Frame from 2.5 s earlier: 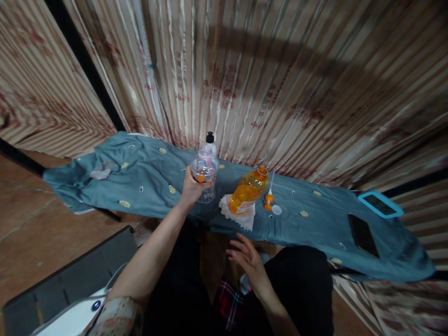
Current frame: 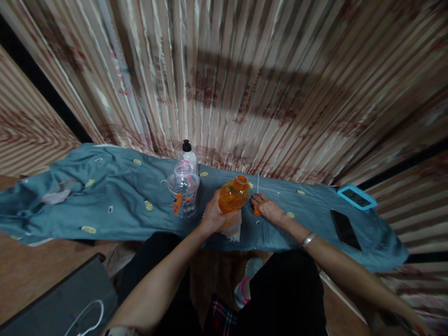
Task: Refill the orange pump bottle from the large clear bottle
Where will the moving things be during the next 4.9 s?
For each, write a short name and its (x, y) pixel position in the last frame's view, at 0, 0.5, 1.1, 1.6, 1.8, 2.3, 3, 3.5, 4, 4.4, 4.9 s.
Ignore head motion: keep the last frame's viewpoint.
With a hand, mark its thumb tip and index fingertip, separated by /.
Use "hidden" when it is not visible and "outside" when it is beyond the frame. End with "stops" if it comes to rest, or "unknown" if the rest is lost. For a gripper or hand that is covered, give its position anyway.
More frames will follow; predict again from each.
orange pump head with tube: (257, 206) (272, 211) (309, 221) (432, 255) (370, 165) (247, 170) (244, 175) stops
right hand: (258, 205)/(251, 202) (273, 209)/(264, 197) unknown

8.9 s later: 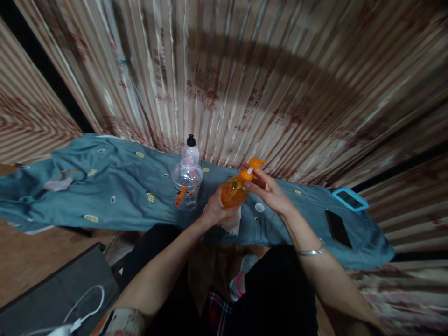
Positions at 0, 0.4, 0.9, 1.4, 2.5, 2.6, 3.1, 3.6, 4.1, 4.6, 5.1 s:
white paper tissue: (232, 222) (232, 222) (232, 222) (232, 222) (232, 222) (232, 222) (232, 222) (231, 222) (250, 208) (251, 193) (245, 171)
right hand: (243, 184)/(241, 170) (238, 185)/(243, 171) (237, 185)/(243, 171) (238, 184)/(244, 171) (237, 179)/(243, 174) (238, 183)/(244, 173) (240, 209)/(241, 201) (237, 210)/(236, 210) (258, 200)/(259, 201) (252, 186)/(256, 177) (241, 181)/(244, 170)

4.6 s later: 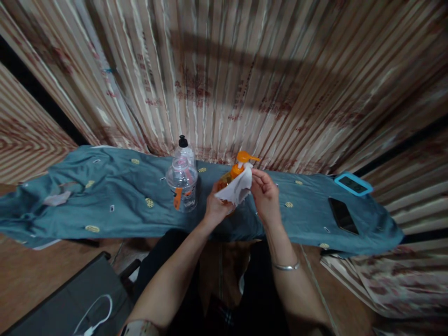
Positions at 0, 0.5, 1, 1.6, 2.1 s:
white paper tissue: (237, 188) (231, 166) (254, 181) (231, 182) (228, 183)
right hand: (247, 181)/(250, 172) (236, 177)/(239, 165) (252, 179)/(252, 174) (239, 169)/(243, 168) (236, 168)/(239, 175)

